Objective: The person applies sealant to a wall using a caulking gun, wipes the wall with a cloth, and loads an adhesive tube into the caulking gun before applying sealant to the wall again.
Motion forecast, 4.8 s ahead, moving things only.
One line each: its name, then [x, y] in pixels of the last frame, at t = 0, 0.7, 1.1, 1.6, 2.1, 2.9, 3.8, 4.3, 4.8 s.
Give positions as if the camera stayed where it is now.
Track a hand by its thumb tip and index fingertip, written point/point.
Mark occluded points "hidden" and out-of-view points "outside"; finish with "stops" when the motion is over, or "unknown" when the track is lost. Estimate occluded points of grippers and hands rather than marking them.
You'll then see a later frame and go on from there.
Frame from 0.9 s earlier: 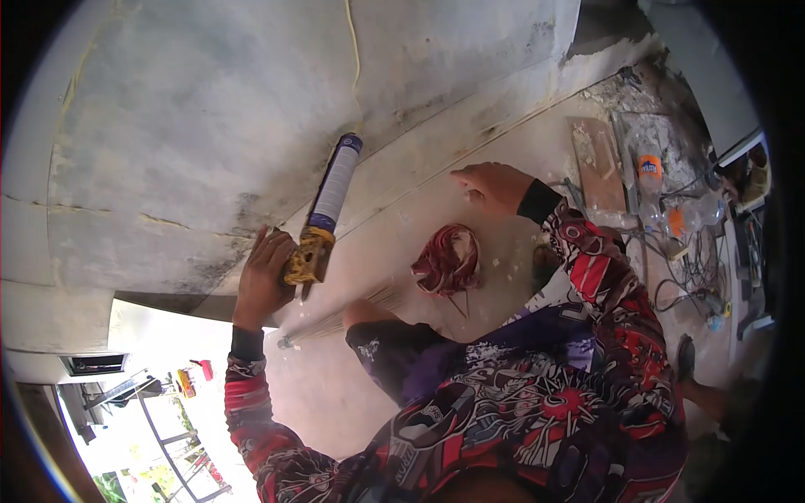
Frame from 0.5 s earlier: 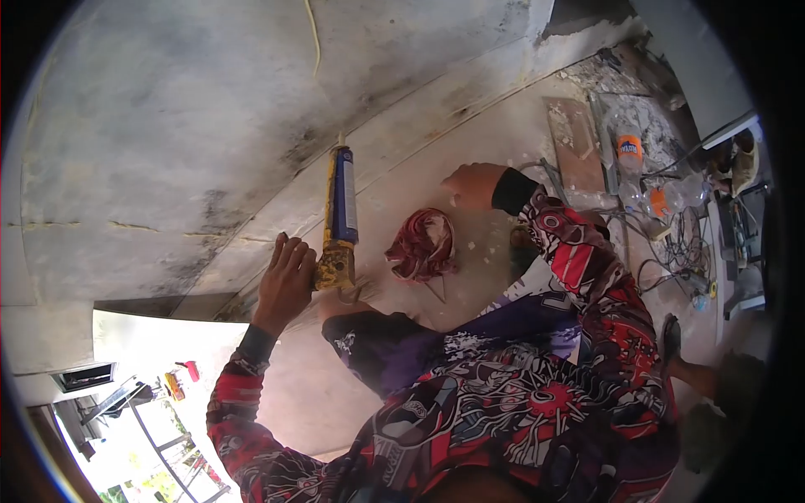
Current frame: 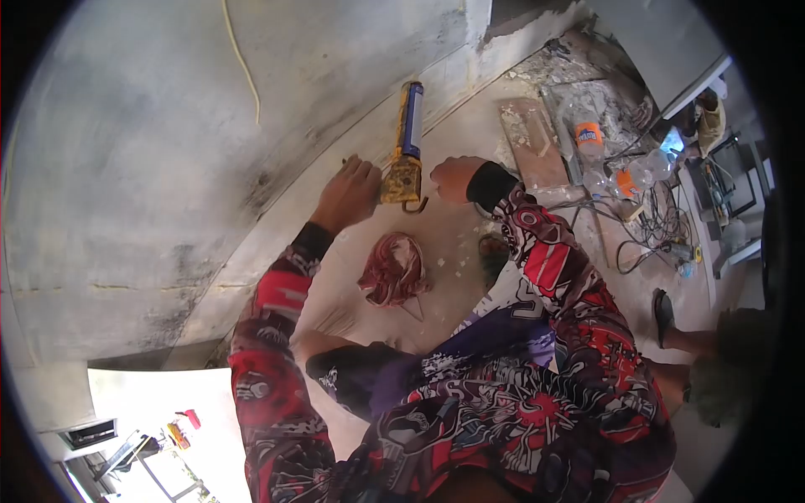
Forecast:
yellow caulking gun with blue tube: [406, 147] [394, 139] [353, 185] [316, 230] [270, 291] [253, 285] [257, 230] [284, 332] [296, 334]
left hand: [373, 188]/[374, 180] [352, 177]/[354, 167] [314, 230]/[314, 221] [321, 286]/[310, 264] [277, 339]/[283, 319] [285, 326]/[272, 310] [278, 287]/[270, 277] [314, 371]/[298, 355] [322, 379]/[318, 370]
right hand: [442, 192]/[444, 187] [453, 190]/[456, 189] [444, 196]/[455, 191] [441, 204]/[454, 197] [425, 217]/[433, 210] [423, 215]/[423, 207] [420, 217]/[422, 211] [421, 252]/[430, 256] [420, 271]/[427, 270]

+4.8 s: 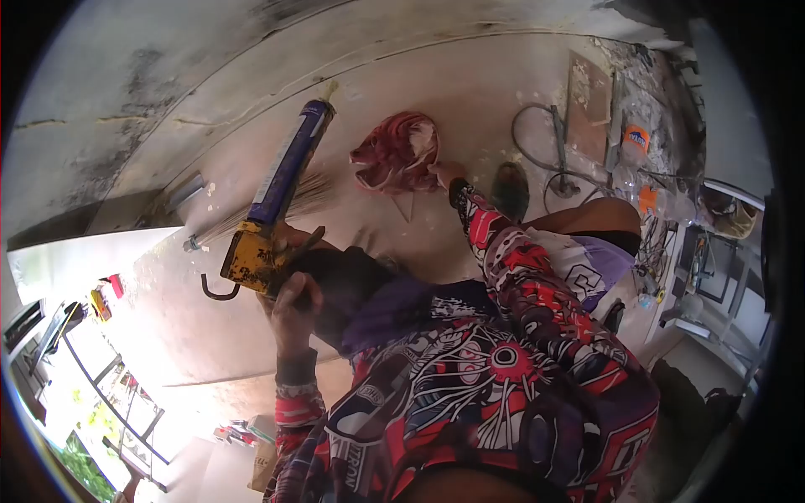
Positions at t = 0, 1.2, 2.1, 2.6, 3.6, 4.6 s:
yellow caulking gun with blue tube: [274, 201] hidden [363, 193] [398, 191] [441, 217] [425, 214]
red and white cloth: [398, 152] hidden [428, 157] [424, 144] [411, 145] [407, 144]

